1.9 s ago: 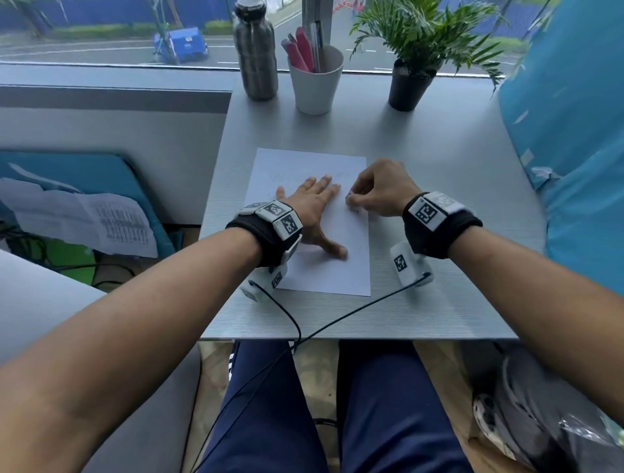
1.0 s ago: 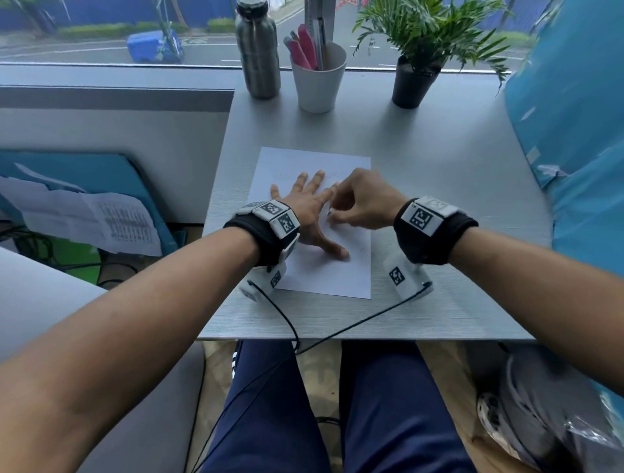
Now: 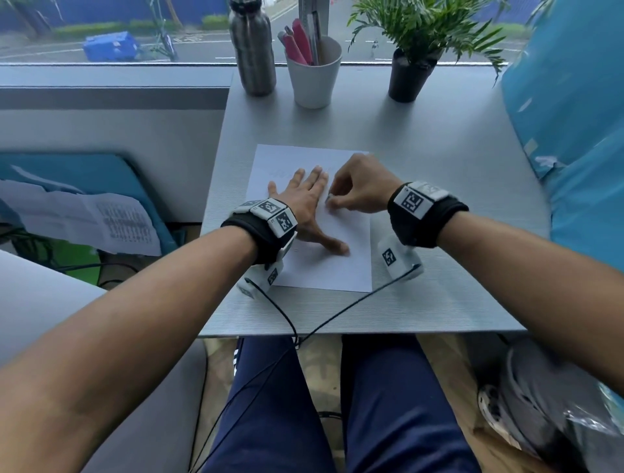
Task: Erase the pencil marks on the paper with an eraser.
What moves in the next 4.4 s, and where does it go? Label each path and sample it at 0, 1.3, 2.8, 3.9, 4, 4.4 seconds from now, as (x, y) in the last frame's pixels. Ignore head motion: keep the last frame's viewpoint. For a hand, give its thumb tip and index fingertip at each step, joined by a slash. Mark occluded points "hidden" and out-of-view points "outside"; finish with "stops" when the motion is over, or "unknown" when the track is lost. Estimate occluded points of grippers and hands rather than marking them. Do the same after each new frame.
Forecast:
white sheet of paper: (308, 216) (331, 227) stops
small white eraser: (330, 201) (319, 220) (328, 217) (346, 193) (335, 219) (346, 195)
left hand: (348, 251)/(325, 172) (318, 262)/(327, 180) (314, 274)/(327, 181) (309, 278)/(332, 183) stops
right hand: (331, 203)/(336, 203) (329, 219)/(338, 224) (333, 217)/(339, 219) (349, 193)/(354, 193) (339, 218)/(345, 220) (349, 196)/(355, 198)

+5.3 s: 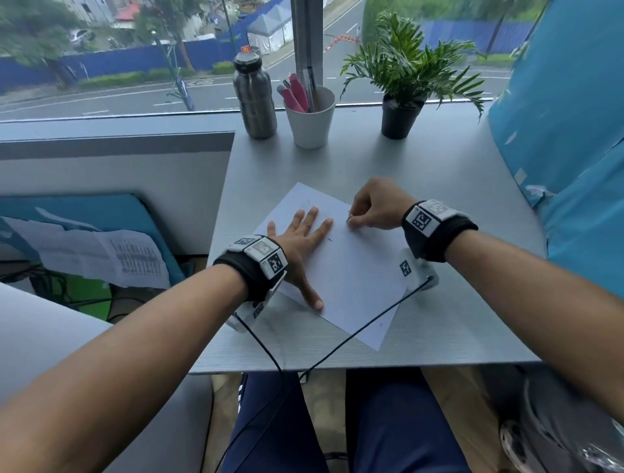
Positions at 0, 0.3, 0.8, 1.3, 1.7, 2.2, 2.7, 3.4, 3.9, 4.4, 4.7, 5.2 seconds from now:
white sheet of paper: (333, 261) (323, 257) (320, 255) (320, 255) (320, 255) (320, 255) (320, 254) (318, 252) (318, 254) (318, 254) (323, 251) (324, 257)
small white eraser: (350, 219) (380, 249) (378, 249) (377, 250) (377, 250) (376, 250) (324, 243) (312, 274) (363, 240) (361, 243) (318, 250) (306, 281)
left hand: (318, 311)/(329, 218) (328, 298)/(304, 221) (329, 271)/(334, 229) (324, 247)/(315, 204) (318, 306)/(345, 274) (311, 298)/(331, 262) (302, 291)/(316, 228) (307, 290)/(316, 227) (351, 335)/(367, 284) (294, 292)/(298, 234) (304, 297)/(305, 238) (306, 302)/(303, 238)
right hand: (351, 223)/(354, 221) (381, 246)/(383, 247) (378, 253)/(379, 249) (377, 253)/(380, 250) (377, 253)/(378, 250) (377, 254)/(378, 250) (325, 247)/(325, 242) (315, 274)/(313, 273) (365, 243)/(364, 241) (363, 245)/(360, 243) (317, 252)/(318, 248) (309, 281)/(308, 278)

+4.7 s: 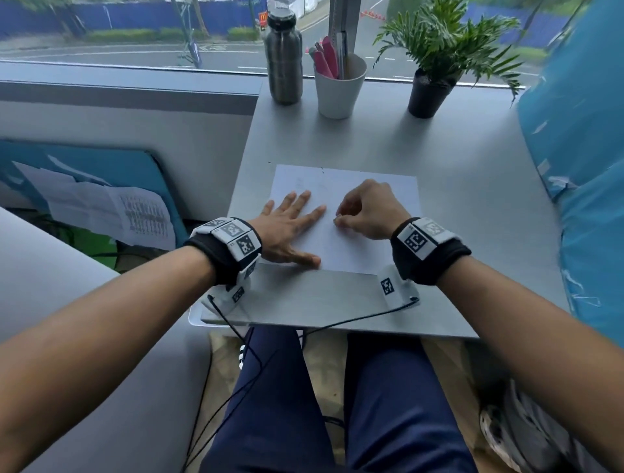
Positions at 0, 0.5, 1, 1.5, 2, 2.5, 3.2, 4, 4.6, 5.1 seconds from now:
white sheet of paper: (344, 218) (348, 222) (348, 222) (348, 222) (348, 222) (348, 222) (352, 231) (353, 237) stops
small white eraser: (337, 218) (323, 247) (331, 239) (343, 216) (324, 249) (331, 230) (358, 199) (373, 214) (343, 211) (343, 211)
left hand: (319, 263)/(324, 206) (321, 267)/(322, 206) (322, 268)/(324, 207) (322, 271)/(326, 208) (320, 274)/(327, 208) (321, 276)/(325, 208) (323, 278)/(320, 208) (315, 263)/(314, 212) (322, 258)/(327, 187) (326, 268)/(330, 194)
right hand: (337, 220)/(337, 217) (326, 247)/(326, 244) (334, 240)/(333, 237) (345, 218)/(345, 216) (329, 252)/(328, 248) (335, 231)/(335, 230) (358, 203)/(363, 202) (375, 216)/(377, 216) (347, 214)/(345, 211) (343, 213)/(344, 211)

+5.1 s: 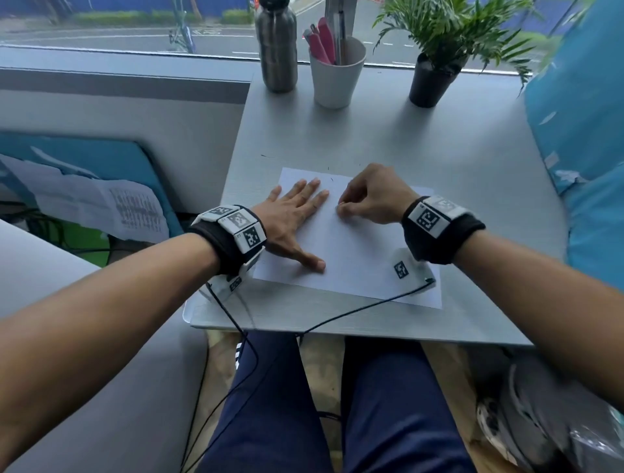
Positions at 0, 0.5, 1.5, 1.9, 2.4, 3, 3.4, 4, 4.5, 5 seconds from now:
small white eraser: (340, 208) (332, 241) (332, 221) (326, 239) (331, 209) (328, 250) (335, 250) (392, 226) stops
left hand: (322, 268)/(327, 189) (323, 273)/(328, 193) (325, 275)/(328, 194) (322, 277)/(328, 195) (324, 277)/(325, 194) (323, 279)/(326, 195) (323, 279)/(327, 195) (329, 243)/(311, 188) (334, 241)/(320, 187) (332, 264)/(327, 184)
right hand: (340, 210)/(341, 207) (338, 243)/(337, 245) (338, 222)/(337, 223) (334, 240)/(335, 242) (333, 211)/(335, 208) (335, 252)/(337, 252) (339, 252)/(340, 250) (391, 229)/(396, 227) stops

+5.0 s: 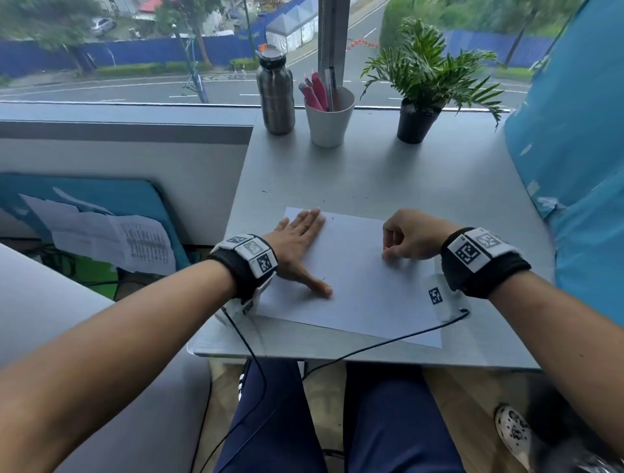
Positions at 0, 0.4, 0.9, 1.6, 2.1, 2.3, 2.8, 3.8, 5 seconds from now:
small white eraser: (385, 253) (337, 216) (321, 249) (320, 236) (323, 236) (335, 215) (335, 225) (387, 246) (398, 255)
left hand: (329, 291)/(322, 216) (331, 291)/(319, 212) (332, 293)/(320, 211) (331, 292)/(319, 211) (331, 293)/(319, 212) (332, 293)/(320, 213) (330, 293)/(321, 213) (331, 290)/(321, 214) (335, 254)/(329, 212)
right hand: (385, 256)/(390, 253) (337, 216)/(339, 217) (326, 250)/(328, 249) (325, 235)/(328, 235) (326, 235)/(328, 233) (336, 217)/(338, 216) (337, 228)/(338, 227) (388, 247)/(390, 246) (398, 258)/(402, 255)

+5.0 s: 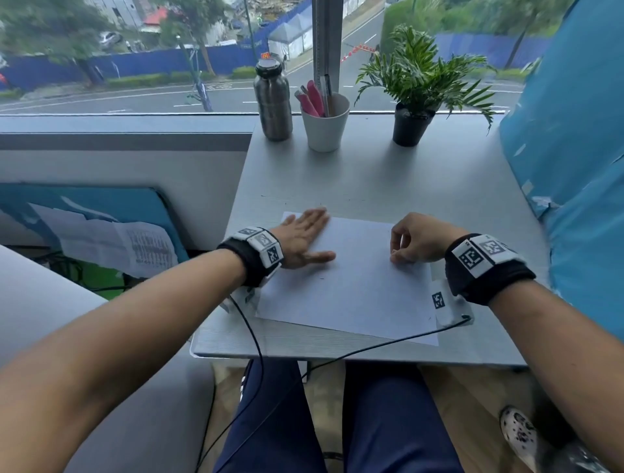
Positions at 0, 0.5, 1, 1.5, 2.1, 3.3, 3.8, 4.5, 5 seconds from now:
small white eraser: (393, 256) (393, 254) (392, 256) (322, 225) (297, 225) (298, 234) (305, 218) (301, 238) (311, 219)
left hand: (332, 256)/(325, 215) (334, 308)/(336, 256) (331, 316)/(345, 274) (299, 289)/(294, 209) stops
right hand: (394, 258)/(397, 256) (396, 259)/(398, 257) (394, 259)/(396, 257) (322, 227)/(327, 223) (298, 224)/(304, 225) (299, 232)/(306, 232) (306, 219)/(311, 219) (303, 238)/(308, 235) (312, 219)/(315, 217)

